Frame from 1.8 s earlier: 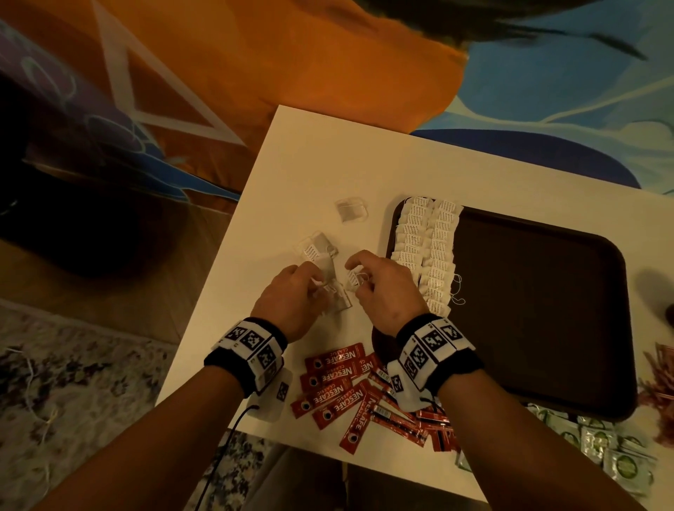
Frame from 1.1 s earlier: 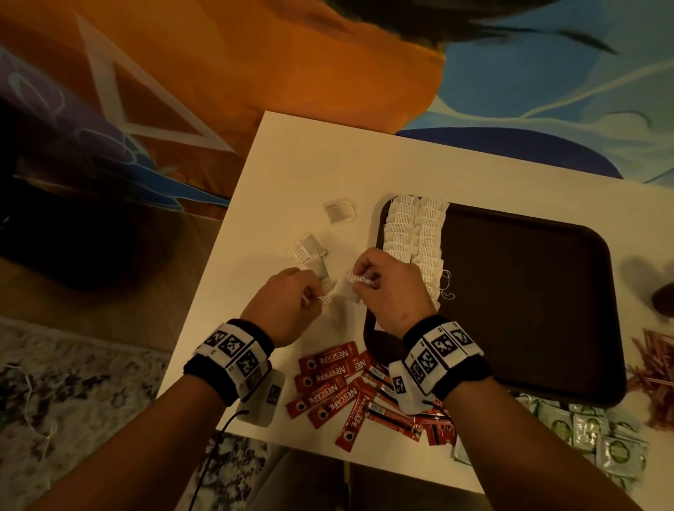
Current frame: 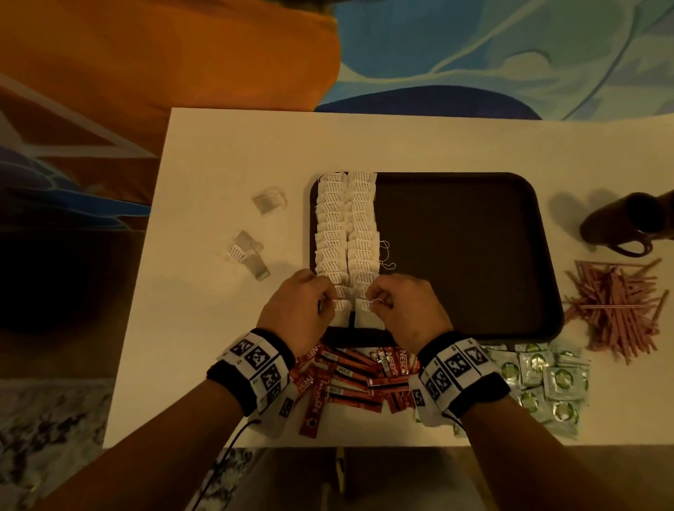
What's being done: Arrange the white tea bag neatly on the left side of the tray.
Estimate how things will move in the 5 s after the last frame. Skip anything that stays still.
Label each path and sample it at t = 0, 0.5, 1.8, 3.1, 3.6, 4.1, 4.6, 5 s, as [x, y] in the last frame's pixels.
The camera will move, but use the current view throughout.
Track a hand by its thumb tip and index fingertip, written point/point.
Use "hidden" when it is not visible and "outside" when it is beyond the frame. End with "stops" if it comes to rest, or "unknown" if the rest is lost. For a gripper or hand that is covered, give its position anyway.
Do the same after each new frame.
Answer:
white tea bag: [243, 247] [243, 247] [239, 242] [264, 232] [336, 329] [345, 320] [340, 321] [342, 314]
white tea bag: [270, 200] [270, 200] [266, 202] [373, 242] [373, 329] [366, 321] [363, 322] [360, 314]
left hand: [332, 303]/[335, 299] [335, 325]/[340, 313] [239, 249]/[226, 244] [264, 238]/[271, 224] [339, 323]/[344, 315] [344, 313]/[351, 307] [340, 331]/[344, 317] [340, 323]/[338, 321]
right hand: [371, 303]/[366, 296] [372, 325]/[366, 314] [269, 233]/[281, 214] [375, 243]/[369, 237] [368, 319]/[366, 319] [362, 316]/[366, 309] [371, 324]/[367, 318] [369, 327]/[366, 323]

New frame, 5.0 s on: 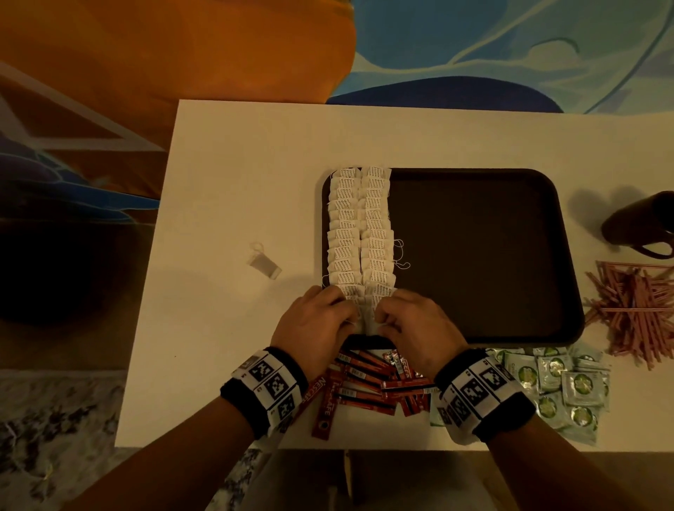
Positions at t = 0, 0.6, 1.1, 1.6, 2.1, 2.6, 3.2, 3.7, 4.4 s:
white tea bag: [374, 316] [377, 316] [376, 316] [381, 316] [387, 317] [387, 317] [387, 317] hidden hidden
white tea bag: [264, 266] [264, 266] [266, 258] [344, 272] [377, 267] [396, 288] [382, 329] [382, 325] [381, 316]
left hand: [354, 325]/[351, 323] [337, 304]/[336, 303] [277, 267]/[267, 251] [346, 295]/[352, 274] [374, 276]/[375, 266] [388, 291]/[391, 284] [358, 312]/[363, 301] [374, 333]/[374, 314] [370, 331]/[374, 308]
right hand: [383, 328]/[380, 325] [378, 320]/[378, 315] [374, 305]/[375, 304] [342, 286]/[350, 276] [382, 278]/[381, 271] [392, 293]/[391, 292] [388, 327]/[388, 327] [387, 330]/[394, 316] [386, 331]/[391, 318]

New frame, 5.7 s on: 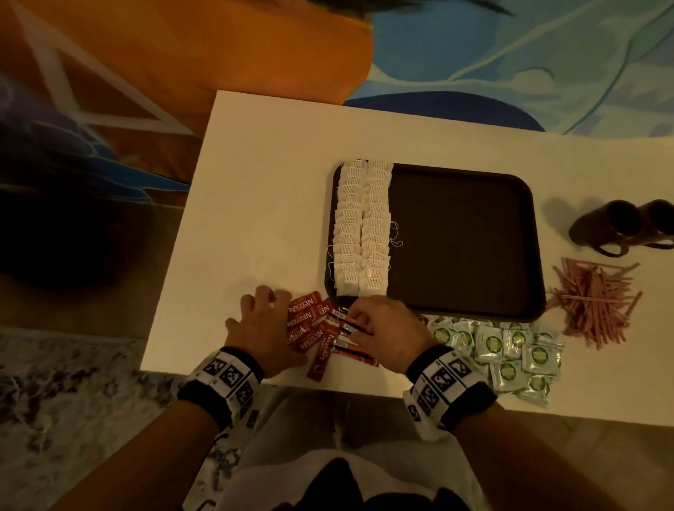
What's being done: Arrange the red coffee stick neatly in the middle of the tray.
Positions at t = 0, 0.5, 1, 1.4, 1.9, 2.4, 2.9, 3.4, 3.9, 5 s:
bunch of red coffee sticks: [307, 321] [309, 324] [303, 342] [302, 331] [299, 326] [292, 329] [265, 277] [316, 210] [426, 150] [470, 116]
left hand: [310, 358]/[289, 298] [307, 337]/[296, 310] [318, 343]/[301, 319] [302, 328]/[298, 317] [305, 327]/[300, 316] [309, 324]/[301, 315] [291, 293]/[285, 291] [329, 246]/[330, 238] [400, 204]/[397, 202] [410, 174]/[409, 187]
right hand: [350, 332]/[348, 315] [334, 354]/[312, 318] [314, 330]/[302, 309] [311, 312]/[311, 309] [313, 320]/[306, 305] [318, 329]/[307, 307] [306, 279]/[294, 252] [344, 231]/[339, 209] [397, 196]/[411, 174] [443, 193]/[442, 184]

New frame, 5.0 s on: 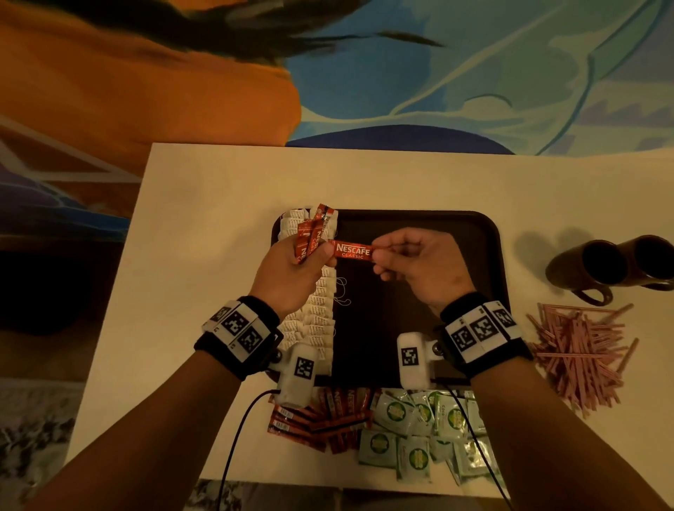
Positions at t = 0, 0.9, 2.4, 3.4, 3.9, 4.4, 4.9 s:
bunch of red coffee sticks: [313, 234] [285, 259] [286, 254] [300, 251] [320, 279] [317, 257] [297, 251]
red Nescafe coffee stick: [356, 252] [361, 227] stops
red Nescafe coffee stick: hidden hidden [343, 248] [341, 270] [369, 270] [366, 296] [367, 255]
left hand: [332, 240]/[335, 253] [300, 266]/[302, 276] [305, 251]/[315, 262] [330, 258]/[328, 263] [344, 290]/[345, 291] [341, 267]/[337, 278] [319, 251]/[322, 265]
right hand: [377, 255]/[376, 244] [377, 223]/[392, 217] [367, 241]/[364, 235] [351, 283]/[352, 271] [382, 251]/[383, 230] [347, 286]/[350, 246] [390, 260]/[387, 250]

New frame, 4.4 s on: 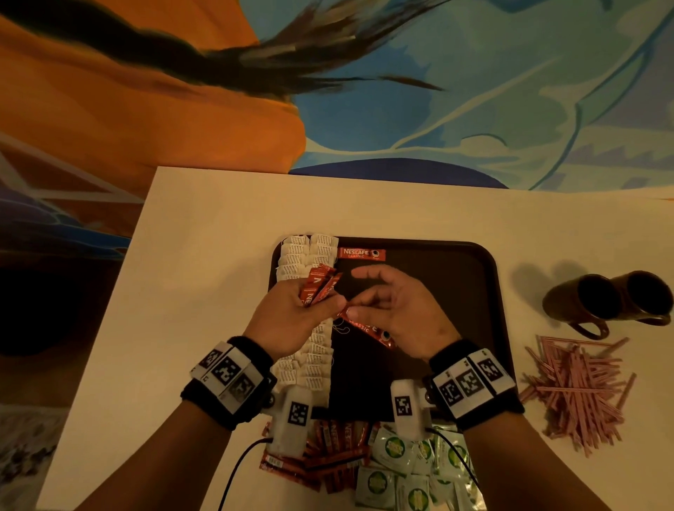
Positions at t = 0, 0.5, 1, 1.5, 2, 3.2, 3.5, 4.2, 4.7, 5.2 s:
bunch of red coffee sticks: [319, 286] [299, 278] [282, 290] [283, 292] [290, 292] [297, 282] [292, 269] [296, 281] [279, 291] [276, 297]
red Nescafe coffee stick: [368, 327] [368, 283] [357, 271] [358, 267] stops
red Nescafe coffee stick: hidden hidden hidden hidden hidden [335, 331] [338, 307] [353, 286] [359, 284] [358, 278]
left hand: [342, 296]/[339, 306] [321, 279]/[323, 293] [305, 291]/[306, 306] [304, 293]/[305, 307] [311, 294]/[311, 306] [324, 295]/[321, 298] [321, 275]/[315, 282] [321, 285]/[323, 294] [300, 294]/[304, 302] [296, 299]/[301, 306]
right hand: [349, 315]/[352, 275] [390, 289]/[387, 279] [369, 269]/[385, 260] [372, 263]/[392, 255] [375, 258]/[395, 253] [326, 308]/[330, 266] [322, 306]/[327, 274] [381, 288]/[382, 276] [373, 279]/[387, 275] [373, 272]/[386, 272]

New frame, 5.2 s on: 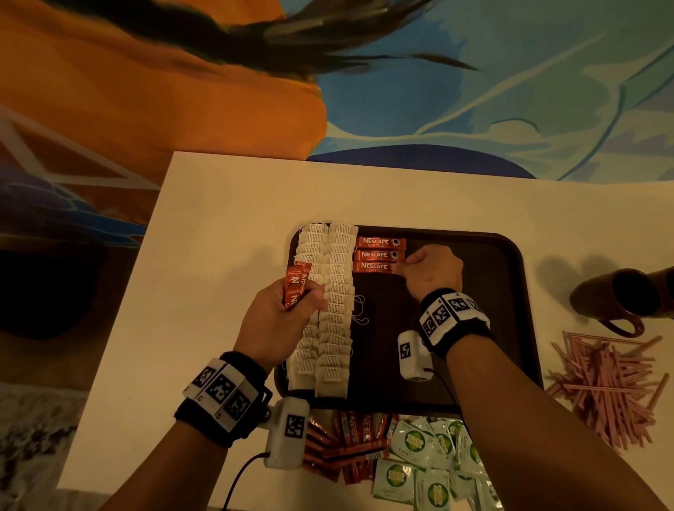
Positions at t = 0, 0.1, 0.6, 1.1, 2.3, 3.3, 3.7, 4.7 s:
bunch of red coffee sticks: [297, 284] [295, 285] [298, 285] [300, 285] [314, 285] [312, 280] [318, 276] [296, 291]
red Nescafe coffee stick: hidden hidden hidden hidden [372, 299] [361, 298] [369, 291] [376, 278]
left hand: [318, 287]/[323, 294] [317, 287]/[322, 294] [318, 288]/[323, 297] [321, 288]/[326, 295] [329, 289]/[340, 291] [334, 284]/[337, 301] [345, 279]/[349, 297] [321, 300]/[325, 305]
right hand: [393, 262]/[407, 263] [394, 262]/[407, 262] [394, 258]/[407, 259] [408, 248]/[406, 256] [387, 275]/[384, 252] [400, 297]/[401, 289] [392, 303]/[388, 292] [390, 277]/[414, 270]

